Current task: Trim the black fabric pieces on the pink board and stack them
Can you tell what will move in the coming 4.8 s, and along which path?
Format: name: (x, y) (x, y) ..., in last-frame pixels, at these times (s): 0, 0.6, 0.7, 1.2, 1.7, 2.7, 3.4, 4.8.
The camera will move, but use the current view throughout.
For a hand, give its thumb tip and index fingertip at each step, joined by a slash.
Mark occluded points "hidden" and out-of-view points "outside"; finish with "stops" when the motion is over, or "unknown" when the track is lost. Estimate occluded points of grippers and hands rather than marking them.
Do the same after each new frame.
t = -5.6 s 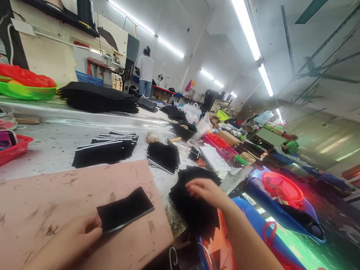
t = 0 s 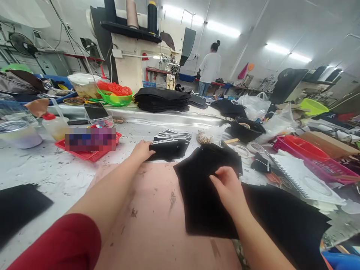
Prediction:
small black fabric piece with taped edge: (217, 154) (190, 171) (190, 171) (190, 171) (190, 171) (194, 179) (161, 192) (166, 187)
large curved black fabric panel: (201, 199) (208, 204) (208, 204) (208, 204) (208, 204) (192, 225) (156, 247) (164, 234)
rectangular black fabric piece with taped edge: (166, 151) (161, 251) outside outside outside outside outside outside
left hand: (155, 149)/(152, 144) (163, 217)/(162, 219) (158, 235)/(157, 239) outside (141, 245)/(133, 257) outside outside outside
right hand: (213, 177)/(216, 176) (176, 215)/(167, 218) (168, 231)/(162, 239) (165, 266)/outside (242, 261)/outside (198, 225)/(194, 204) (154, 248)/(166, 200) (170, 242)/(171, 217)

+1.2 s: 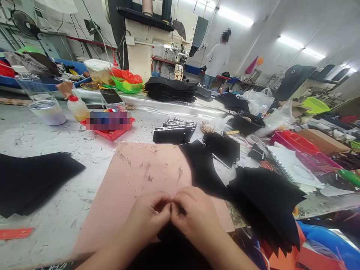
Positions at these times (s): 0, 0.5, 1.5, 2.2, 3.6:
small black fabric piece with taped edge: (193, 150) (193, 150) (198, 155) (170, 164) (174, 161)
large curved black fabric panel: (207, 176) (207, 176) (196, 183) (169, 195) (174, 191)
rectangular black fabric piece with taped edge: (170, 234) (174, 217) (169, 220) (162, 236) (172, 239)
left hand: (169, 206)/(170, 214) (159, 193)/(152, 201) (147, 230)/(158, 230) (156, 259)/(152, 227) outside/(163, 220)
right hand: (178, 201)/(173, 209) (231, 202)/(234, 212) (200, 183)/(197, 172) (168, 195)/(175, 169) (177, 197)/(178, 183)

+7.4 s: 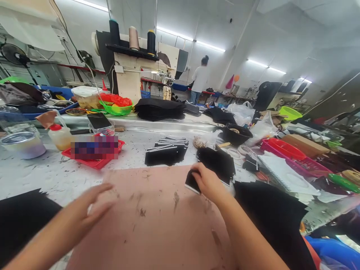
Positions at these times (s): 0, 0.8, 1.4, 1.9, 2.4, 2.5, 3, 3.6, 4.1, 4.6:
small black fabric piece with taped edge: (192, 182) (192, 206) (186, 209) (175, 201) (189, 205) (197, 205) (184, 215) (178, 216) stops
large curved black fabric panel: (270, 218) (270, 218) (270, 218) (270, 218) (263, 214) (266, 218) outside outside outside outside
left hand: (124, 203)/(125, 193) (179, 223)/(176, 226) (178, 220)/(174, 225) (156, 192)/(155, 199) (183, 212)/(178, 215) (192, 202)/(187, 205) (171, 241)/(169, 244) outside outside outside/(180, 267)
right hand: (195, 173)/(190, 169) (184, 224)/(183, 229) (201, 210)/(206, 216) outside (277, 187)/(271, 180) (281, 187)/(273, 183) (240, 251)/(245, 267) (183, 244)/(187, 248) (182, 241)/(184, 247) (180, 241)/(185, 248)

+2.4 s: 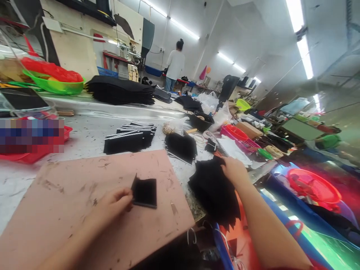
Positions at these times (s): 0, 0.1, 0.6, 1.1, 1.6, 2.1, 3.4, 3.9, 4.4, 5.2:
small black fabric piece with taped edge: (145, 192) (152, 190) (139, 202) (135, 205) (136, 204) (135, 203) (139, 203) (138, 202) (140, 199) (141, 195)
large curved black fabric panel: (214, 187) (215, 190) (188, 251) (153, 257) (149, 259) (148, 258) (163, 230) (163, 220) (165, 219) (163, 233)
left hand: (137, 199)/(131, 203) (145, 188)/(141, 192) (122, 230)/(121, 233) outside/(129, 269) outside/(132, 255) outside/(133, 251) (157, 252)/(150, 233) unknown
right hand: (223, 165)/(220, 160) (225, 164)/(220, 162) (180, 220)/(182, 232) (138, 229)/(142, 232) (137, 227)/(140, 232) (136, 227)/(141, 232) (159, 205)/(163, 205) (170, 195)/(175, 200) (171, 193)/(176, 198) (174, 197)/(181, 207)

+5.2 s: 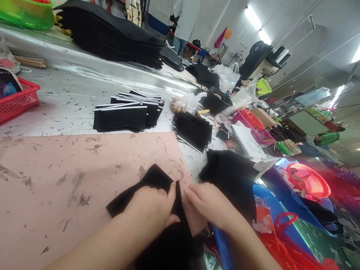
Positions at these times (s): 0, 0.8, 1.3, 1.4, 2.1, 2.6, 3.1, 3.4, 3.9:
small black fabric piece with taped edge: (142, 186) (154, 142) (154, 142) (154, 142) (154, 142) (154, 142) (158, 146) (156, 153) (140, 164)
large curved black fabric panel: (172, 238) (173, 178) (173, 178) (173, 178) (173, 178) (173, 178) (167, 186) (149, 204) (131, 223)
rectangular black fabric piece with taped edge: (120, 119) (124, 122) outside outside outside (123, 267) outside outside outside
left hand: (173, 217)/(173, 186) (109, 117)/(104, 112) (130, 222)/(125, 224) (120, 256)/(119, 256) outside (74, 261)/(84, 253) outside outside outside
right hand: (185, 193)/(195, 208) (178, 156)/(182, 152) (145, 217)/(131, 224) (133, 241)/(121, 258) (135, 265)/outside (199, 257)/outside (178, 187)/(180, 174) (164, 197)/(156, 181) (143, 215)/(145, 180)

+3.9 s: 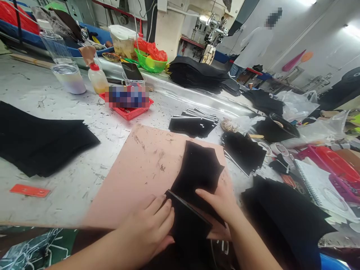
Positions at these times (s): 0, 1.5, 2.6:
rectangular black fabric piece with taped edge: (188, 221) (189, 222) (177, 203)
left hand: (175, 234)/(175, 211) (177, 232)/(174, 205) outside/(201, 223)
right hand: (198, 185)/(201, 165) (198, 192)/(198, 177) (208, 197)/(207, 181)

